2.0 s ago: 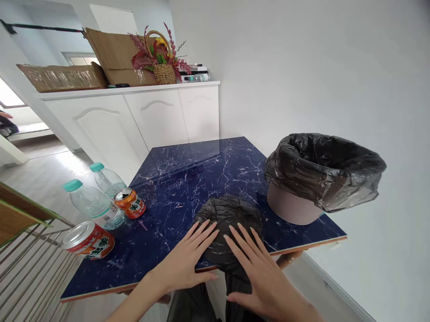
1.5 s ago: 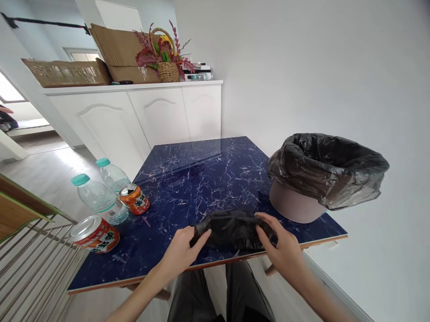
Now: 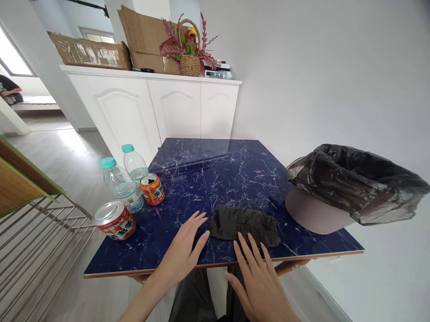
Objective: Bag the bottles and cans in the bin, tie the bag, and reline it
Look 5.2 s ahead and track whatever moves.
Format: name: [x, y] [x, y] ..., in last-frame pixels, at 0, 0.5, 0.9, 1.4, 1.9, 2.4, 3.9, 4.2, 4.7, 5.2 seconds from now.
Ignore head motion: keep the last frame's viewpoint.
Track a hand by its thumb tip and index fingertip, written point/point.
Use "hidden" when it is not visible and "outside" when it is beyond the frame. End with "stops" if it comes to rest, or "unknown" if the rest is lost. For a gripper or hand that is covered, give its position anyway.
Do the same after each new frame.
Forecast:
folded black trash bag: [244, 224] [253, 178] [264, 170] [279, 171] stops
black bin liner: [356, 181] [356, 181] [356, 181] [356, 181] [356, 181] [356, 181] [356, 181] [356, 181] [356, 181] [341, 177]
left hand: [205, 235]/[209, 218] [205, 235]/[207, 220] [205, 236]/[209, 227] [205, 233]/[207, 229] [194, 232]/[195, 215] stops
right hand: [226, 276]/[232, 241] [246, 193]/[249, 186] [260, 176]/[265, 174] [253, 186]/[259, 180] [250, 218]/[252, 203] [251, 216]/[251, 202] [251, 215]/[251, 200] [260, 216]/[254, 200] [367, 177]/[372, 157] [361, 183]/[366, 186]

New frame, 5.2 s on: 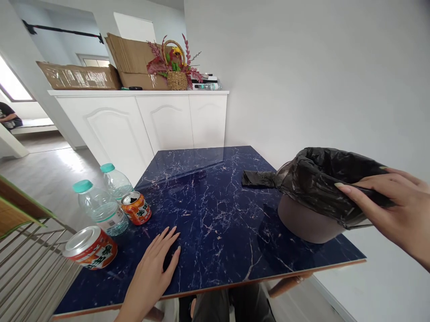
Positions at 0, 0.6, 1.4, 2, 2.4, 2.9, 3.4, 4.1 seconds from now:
mauve plastic bin: [316, 211] [244, 212] [215, 223] stops
black bin liner: [329, 184] [248, 187] [217, 196] stops
clear bottle with teal cap: [118, 184] [118, 184] [118, 184] [118, 184] [124, 185] [156, 94] [204, 174] [201, 187]
left hand: [178, 252]/[182, 232] [178, 253]/[180, 234] [176, 254]/[180, 238] [120, 173]/[113, 157] [124, 170]/[120, 167] [113, 26]/[90, 1] [216, 156]/[209, 147] [213, 185]/[213, 181]
right hand: [344, 194]/[352, 195] [257, 202]/[268, 208] [246, 230]/[267, 193] [259, 229]/[257, 225] [261, 228]/[258, 226] stops

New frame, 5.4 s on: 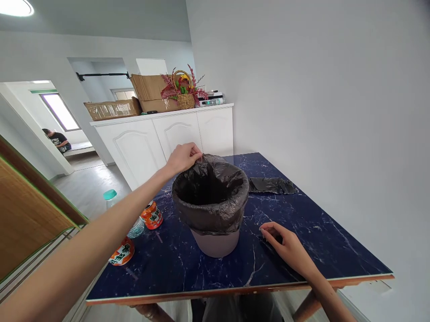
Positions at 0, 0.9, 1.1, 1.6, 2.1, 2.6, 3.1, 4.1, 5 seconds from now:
black bin liner: [211, 195] [204, 209] stops
clear bottle with teal cap: [131, 224] [131, 224] [118, 221] [98, 159] [199, 188] [196, 194] stops
orange drink can: [152, 216] [152, 216] [152, 216] [152, 216] [152, 216] [152, 216] [151, 217] [225, 199] [225, 199]
left hand: [203, 156]/[200, 158] [117, 197]/[108, 191] [117, 199]/[112, 196] [73, 150]/[59, 123] [192, 179]/[196, 168] [172, 177]/[181, 172] [157, 216]/[156, 203] [185, 167]/[197, 163] [134, 231]/[133, 235]

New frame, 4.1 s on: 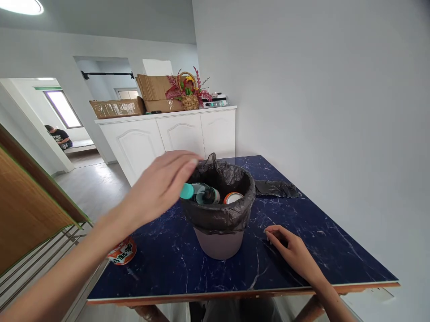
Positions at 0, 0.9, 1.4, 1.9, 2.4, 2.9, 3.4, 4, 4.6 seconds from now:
black bin liner: [218, 211] [218, 211] [218, 211] [218, 211] [218, 211] [218, 211] [212, 213] [207, 203] [193, 169]
red and orange drink can: [122, 251] [130, 248] [122, 210] [130, 170] [210, 151] [217, 179] [217, 179] [217, 179] [225, 186]
left hand: [197, 166]/[206, 163] [138, 229]/[136, 234] [117, 190]/[121, 199] [120, 140]/[126, 153] [208, 132]/[211, 138] [174, 158]/[178, 163] [178, 175]/[185, 191] [177, 147]/[169, 152] [163, 124]/[154, 125]
right hand: [267, 234]/[265, 234] [267, 234]/[265, 234] [268, 234]/[265, 234] [268, 233]/[264, 234] [266, 228]/[262, 230] [262, 229]/[259, 232] [252, 189]/[245, 195] [245, 185]/[245, 197] [242, 170]/[248, 184]

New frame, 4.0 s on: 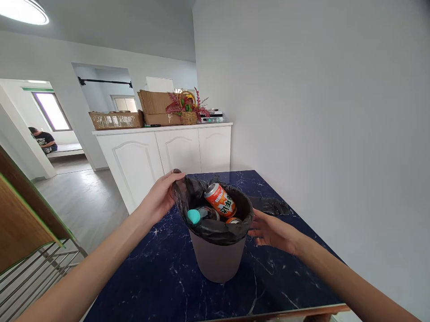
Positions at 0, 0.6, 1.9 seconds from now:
black bin liner: [216, 230] [208, 202] [205, 186]
clear bottle with teal cap: [205, 215] hidden [197, 205]
red and orange drink can: [220, 201] [229, 210] [225, 217]
left hand: [189, 175]/[180, 178] [179, 156]/[172, 158] [165, 137]/[154, 137]
right hand: [247, 207]/[246, 219] [246, 197]/[250, 208] [243, 149]/[240, 163]

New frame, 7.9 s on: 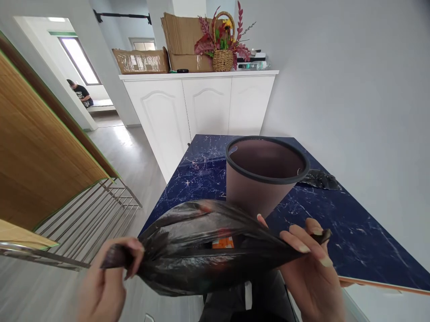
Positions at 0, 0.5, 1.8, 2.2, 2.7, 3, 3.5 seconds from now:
black bin liner: [215, 248] [218, 252] [218, 212] [215, 224] [222, 225] [219, 223] [216, 228]
left hand: [124, 244]/[137, 251] [186, 234]/[192, 235] [189, 146]/[200, 158] [226, 206]/[228, 191] [229, 204]/[231, 215] [195, 189]/[210, 195] [182, 175]/[191, 189]
right hand: [324, 234]/[317, 238] [276, 255]/[266, 260] [264, 174]/[255, 177] [241, 198]/[239, 210] [234, 231]/[239, 188] [253, 192]/[240, 202] [255, 184]/[243, 191]

